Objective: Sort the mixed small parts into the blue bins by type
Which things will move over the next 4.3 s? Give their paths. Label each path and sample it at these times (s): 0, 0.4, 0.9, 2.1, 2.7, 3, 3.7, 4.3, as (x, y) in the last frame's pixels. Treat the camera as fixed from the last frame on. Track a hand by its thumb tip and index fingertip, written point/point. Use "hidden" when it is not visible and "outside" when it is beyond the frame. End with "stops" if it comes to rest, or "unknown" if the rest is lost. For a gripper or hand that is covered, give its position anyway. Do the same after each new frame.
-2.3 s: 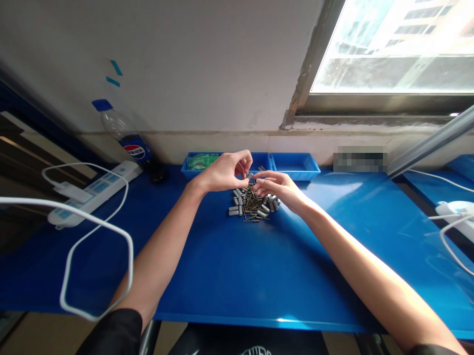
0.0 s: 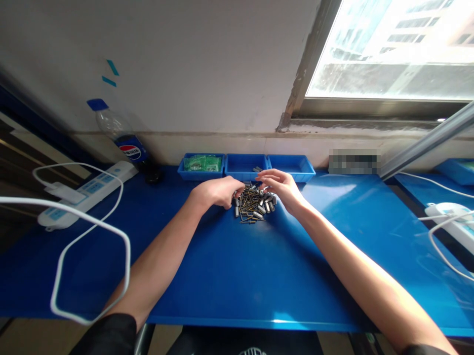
silver cylindrical part: hidden hidden (236, 192) (252, 169) hidden hidden hidden hidden
left hand: (224, 206)/(235, 200) (223, 208)/(233, 198) (229, 199)/(237, 193) (225, 209)/(226, 198) (227, 205)/(229, 195) (228, 200)/(233, 192) (239, 197)/(243, 194) (239, 198)/(242, 196)
right hand: (260, 179)/(258, 176) (259, 179)/(257, 179) (256, 182)/(255, 181) (258, 181)/(256, 167) (259, 180)/(255, 174) (257, 181)/(254, 176) (259, 192)/(259, 191) (256, 204)/(255, 202)

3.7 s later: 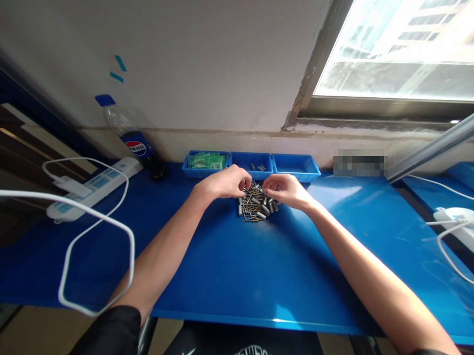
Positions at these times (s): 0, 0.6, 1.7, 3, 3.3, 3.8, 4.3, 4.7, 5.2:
silver cylindrical part: hidden hidden (236, 188) (254, 179) (256, 183) (257, 173) hidden hidden hidden
left hand: (242, 195)/(246, 193) (243, 197)/(245, 195) (237, 192)/(237, 188) (255, 184)/(249, 177) (257, 187)/(250, 180) (248, 190)/(248, 184) (236, 190)/(240, 189) (233, 187)/(238, 184) (230, 185)/(236, 182)
right hand: (263, 191)/(263, 190) (260, 203)/(259, 201) (261, 180)/(259, 172) (260, 181)/(257, 180) (261, 183)/(258, 179) (262, 180)/(259, 173) (264, 178)/(260, 170) (264, 178)/(260, 172) (263, 178)/(260, 175)

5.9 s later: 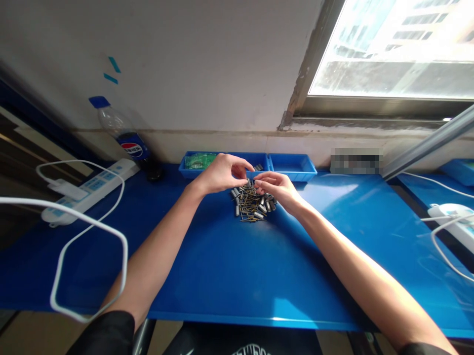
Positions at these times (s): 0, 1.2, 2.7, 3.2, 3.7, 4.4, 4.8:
thin dark screw: hidden hidden hidden (255, 179) (272, 172) hidden hidden
left hand: (248, 182)/(254, 174) (247, 200)/(247, 198) (235, 186)/(242, 188) (251, 182)/(253, 175) (245, 185)/(251, 182) (240, 187)/(248, 189) (241, 189)/(247, 189)
right hand: (256, 183)/(254, 180) (259, 181)/(258, 179) (262, 176)/(260, 168) (260, 178)/(258, 176) (273, 168)/(272, 167) (281, 166)/(279, 163) (280, 169)/(276, 166)

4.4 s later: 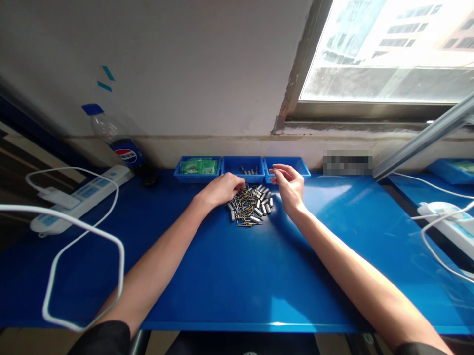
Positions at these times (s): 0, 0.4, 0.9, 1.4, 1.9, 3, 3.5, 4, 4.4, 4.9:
thin dark screw: hidden hidden (243, 187) (257, 185) (268, 178) hidden hidden hidden hidden hidden
left hand: (236, 191)/(244, 192) (237, 193)/(244, 193) (239, 191)/(245, 191) (256, 185)/(255, 181) (243, 190)/(247, 188) (251, 184)/(258, 173) (257, 184)/(258, 173) (238, 186)/(245, 184) (239, 190)/(246, 189) (243, 189)/(250, 185)
right hand: (276, 170)/(273, 167) (274, 172)/(271, 169) (270, 181)/(267, 177) (261, 190)/(259, 185) (271, 180)/(271, 174) (266, 184)/(264, 181) (260, 191)/(261, 189) (275, 179)/(279, 166) (277, 180)/(277, 170) (272, 183)/(271, 177)

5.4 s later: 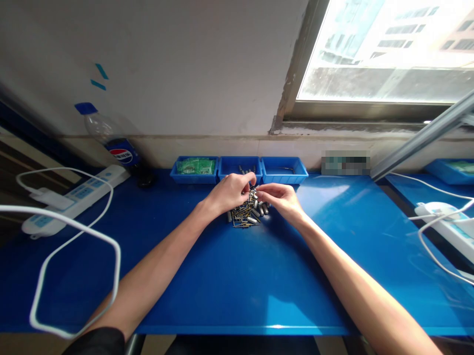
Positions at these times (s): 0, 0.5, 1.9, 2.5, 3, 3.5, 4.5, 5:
thin dark screw: hidden hidden hidden hidden (248, 182) (257, 185) hidden hidden
left hand: (247, 192)/(255, 187) (252, 196)/(260, 197) (257, 185)/(254, 179) (247, 197)/(251, 195) (248, 185)/(253, 178) (257, 188)/(256, 179) (246, 189)/(252, 185) (257, 185)/(254, 176)
right hand: (258, 194)/(257, 190) (277, 179)/(278, 168) (259, 193)/(261, 191) (274, 180)/(274, 172) (269, 183)/(268, 178) (260, 190)/(259, 186) (270, 183)/(269, 174) (260, 192)/(259, 187)

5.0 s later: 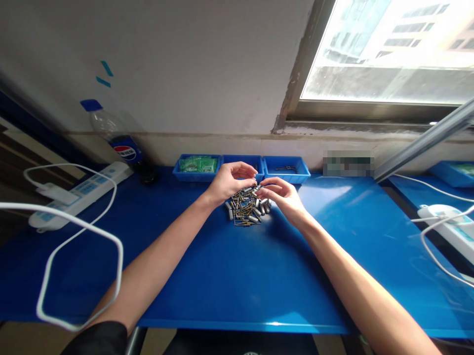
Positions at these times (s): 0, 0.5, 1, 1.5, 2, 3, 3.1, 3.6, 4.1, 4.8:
thin dark screw: (258, 184) (275, 164) hidden hidden hidden hidden hidden hidden hidden hidden
thin dark screw: hidden hidden hidden (249, 177) (260, 185) hidden hidden hidden hidden hidden
thin dark screw: hidden hidden hidden hidden hidden hidden hidden (247, 178) (260, 183) hidden
left hand: (259, 183)/(256, 175) (249, 191)/(251, 187) (244, 192)/(253, 190) (251, 179)/(253, 171) (260, 187)/(257, 178) (246, 194)/(252, 189) (244, 193)/(252, 189) (249, 179)/(256, 173) (260, 186)/(258, 179) (246, 195)/(252, 190)
right hand: (262, 191)/(261, 186) (272, 181)/(273, 170) (273, 181)/(272, 171) (265, 187)/(264, 179) (264, 189)/(262, 185) (274, 181)/(275, 171) (274, 181)/(274, 172) (269, 184)/(268, 178) (265, 186)/(263, 181) (279, 178)/(281, 170)

